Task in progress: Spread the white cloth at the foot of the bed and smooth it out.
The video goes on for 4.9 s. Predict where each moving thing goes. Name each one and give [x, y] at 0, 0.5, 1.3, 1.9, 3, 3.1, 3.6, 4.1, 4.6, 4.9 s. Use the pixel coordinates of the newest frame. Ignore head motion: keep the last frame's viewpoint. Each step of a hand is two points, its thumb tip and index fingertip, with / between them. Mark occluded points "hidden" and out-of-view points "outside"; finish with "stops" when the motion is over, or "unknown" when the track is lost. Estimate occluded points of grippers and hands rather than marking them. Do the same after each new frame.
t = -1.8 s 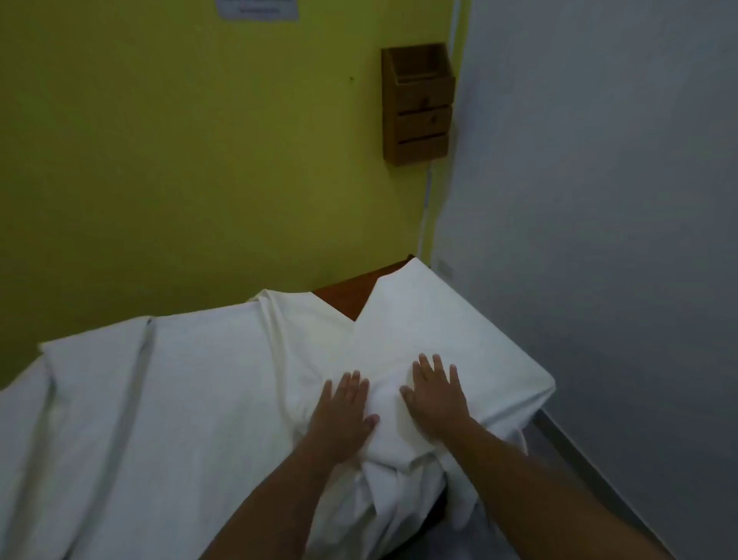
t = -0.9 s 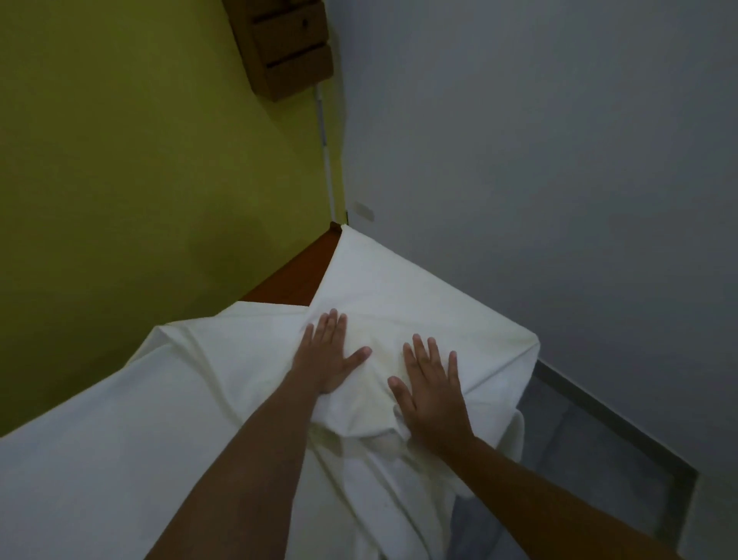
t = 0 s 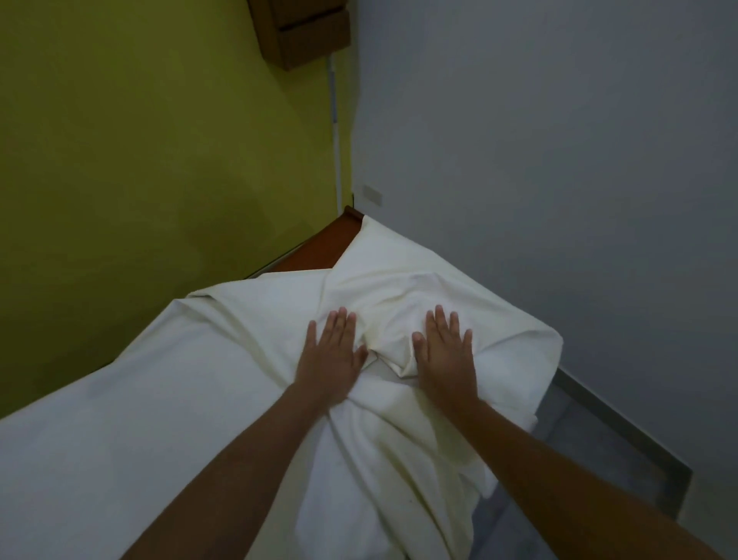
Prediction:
white cloth: [231, 398] [313, 422] [284, 382] [286, 356] [351, 365] [357, 364] [351, 362] [348, 355] [337, 365] [341, 365]
left hand: [366, 344]/[350, 310] [351, 286]/[341, 259] [389, 305]/[371, 272] [375, 282]/[347, 261] [402, 265]/[391, 242] [402, 262]/[390, 239] [386, 199]/[378, 183] [360, 217]/[347, 204] [372, 226]/[352, 208] [362, 225]/[339, 207]
right hand: [418, 331]/[429, 310] [451, 386]/[459, 367] [484, 361]/[495, 330] [512, 321]/[516, 294] [450, 259]/[452, 249] [449, 262]/[453, 246] [451, 262]/[475, 255] [434, 268]/[451, 254] [445, 272]/[465, 265] [458, 273]/[475, 264]

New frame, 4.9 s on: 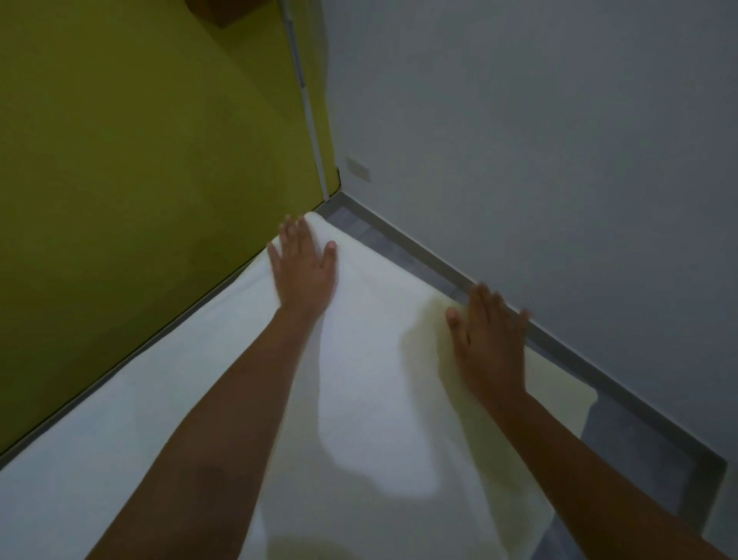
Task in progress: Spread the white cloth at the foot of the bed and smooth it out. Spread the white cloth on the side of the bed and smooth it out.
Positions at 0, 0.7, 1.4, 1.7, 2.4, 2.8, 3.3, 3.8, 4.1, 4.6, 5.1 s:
white cloth: [306, 445] [320, 451] [279, 477] [323, 505] [342, 478] [407, 438] [393, 462] [304, 483] [304, 490] [240, 372] [236, 421]
left hand: [326, 244]/[296, 221] [349, 242]/[329, 224] [480, 373]/[454, 334] [515, 367]/[478, 331] [496, 310]/[463, 282] [485, 281]/[451, 263] [428, 278]/[387, 293] [335, 282]/[299, 308] [303, 280]/[271, 314] [260, 262]/[231, 296] [195, 276]/[165, 304]
right hand: [453, 312]/[476, 289] [533, 393]/[560, 366] [609, 386]/[584, 380] [587, 389]/[563, 378] [585, 318]/[568, 298] [591, 259]/[567, 245] [499, 240]/[475, 230] [351, 234]/[320, 224] [309, 255]/[271, 255] [271, 237]/[241, 241] [261, 226]/[237, 235]

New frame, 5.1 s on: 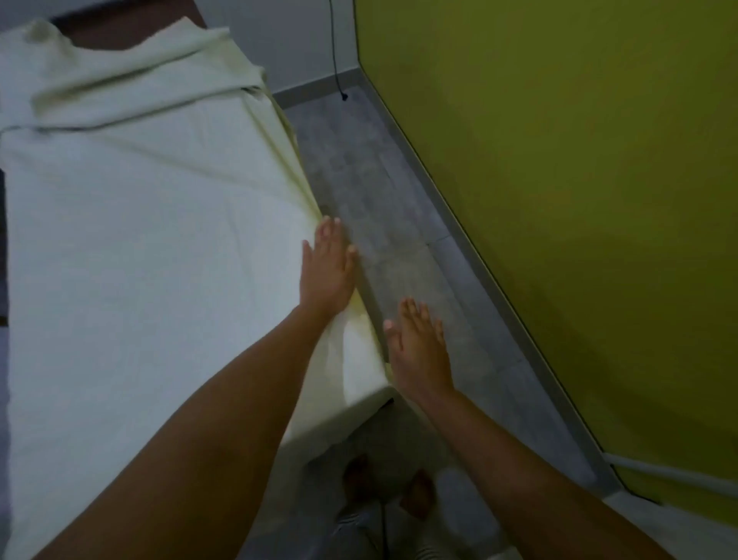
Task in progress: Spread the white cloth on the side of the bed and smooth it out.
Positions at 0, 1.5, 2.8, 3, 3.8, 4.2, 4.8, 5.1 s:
white cloth: [156, 248] [167, 175] [71, 110] [80, 105] [121, 50] [96, 78] [85, 76] [89, 67]
left hand: [349, 245]/[333, 220] [268, 100]/[241, 98] [63, 57]/[31, 68] [71, 54]/[36, 61] [124, 8]/[97, 20] [82, 42]/[51, 54] [88, 24]/[59, 33] outside
right hand: [391, 320]/[404, 295] [350, 96]/[349, 80] [142, 33]/[134, 33] [153, 17]/[150, 10] outside [115, 2]/outside outside outside

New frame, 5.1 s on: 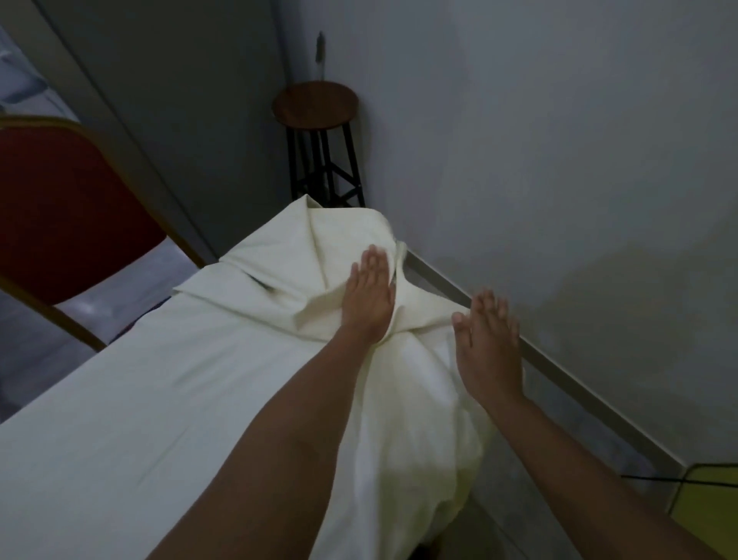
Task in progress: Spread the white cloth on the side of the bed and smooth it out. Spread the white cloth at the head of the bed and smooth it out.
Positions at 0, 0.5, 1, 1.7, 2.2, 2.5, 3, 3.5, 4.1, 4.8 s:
white cloth: [213, 404] [171, 371] [201, 385] [300, 397] [217, 349] [196, 403] [190, 534] outside [189, 495] [189, 495]
left hand: [388, 278]/[375, 250] [336, 246]/[306, 227] [375, 240]/[363, 225] [333, 234]/[307, 217] [361, 237]/[332, 222] [363, 281]/[340, 259] [387, 377]/[351, 361] [389, 387]/[352, 376] [424, 393]/[386, 422] [357, 336]/[333, 367]
right hand: [460, 314]/[478, 291] [438, 312]/[454, 292] [479, 359]/[475, 335] [452, 327]/[465, 311] [463, 345]/[478, 332] [459, 348]/[481, 328] [486, 371]/[477, 331] [435, 335]/[413, 306] [440, 317]/[404, 310] [368, 253]/[334, 255]

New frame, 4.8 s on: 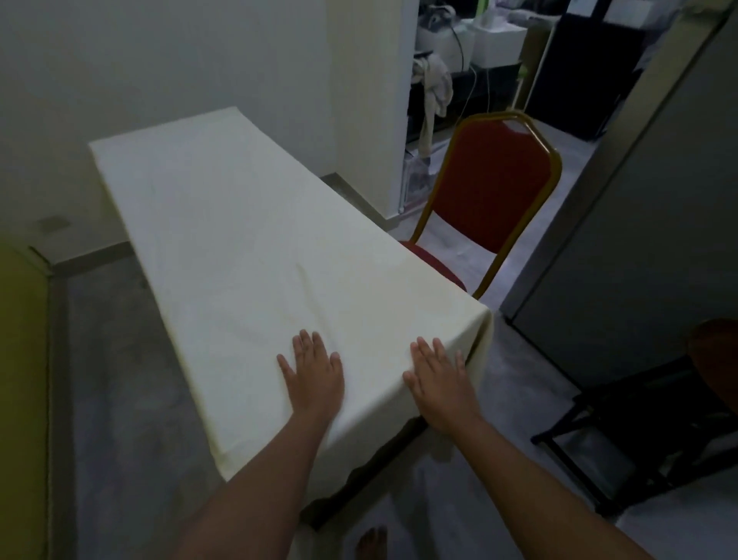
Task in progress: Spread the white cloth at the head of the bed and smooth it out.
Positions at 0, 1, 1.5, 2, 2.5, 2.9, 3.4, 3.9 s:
white cloth: [271, 260] [283, 272] [295, 269] [294, 263] [299, 254] [284, 257] [291, 267] [302, 286]
left hand: [329, 353]/[309, 330] [472, 304]/[454, 289] [472, 307]/[455, 290] [469, 309]/[452, 293] [468, 314]/[451, 295] [430, 323]/[414, 303] [332, 438]/[316, 420] [251, 532]/[240, 537]
right hand: [409, 366]/[415, 339] [496, 329]/[490, 335] [494, 339]/[492, 338] [487, 351]/[487, 356] [488, 366]/[485, 373] [499, 351]/[488, 353] [407, 386]/[394, 367] [333, 438]/[314, 416]

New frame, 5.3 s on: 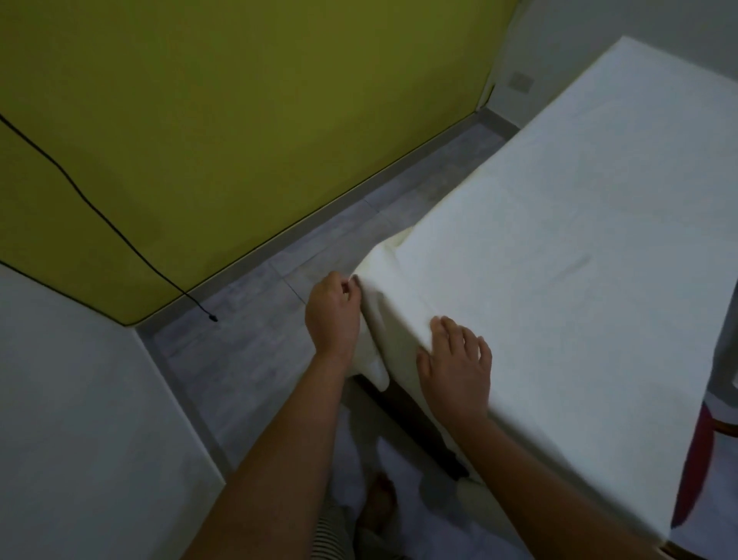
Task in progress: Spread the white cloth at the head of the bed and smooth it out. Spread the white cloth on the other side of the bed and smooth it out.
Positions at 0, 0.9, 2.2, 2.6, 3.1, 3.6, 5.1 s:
white cloth: [571, 260] [603, 238] stops
left hand: [347, 279]/[347, 293] [299, 287]/[292, 277] [308, 130]/[310, 116] [371, 94]/[372, 85] [404, 52]/[404, 47] [450, 28]/[451, 28] [707, 11]/[722, 17]
right hand: [426, 350]/[440, 326] [389, 293]/[407, 265] [335, 158]/[357, 159] [401, 123]/[419, 127] [430, 77]/[446, 83] [473, 50]/[488, 60] [700, 42]/[718, 52]

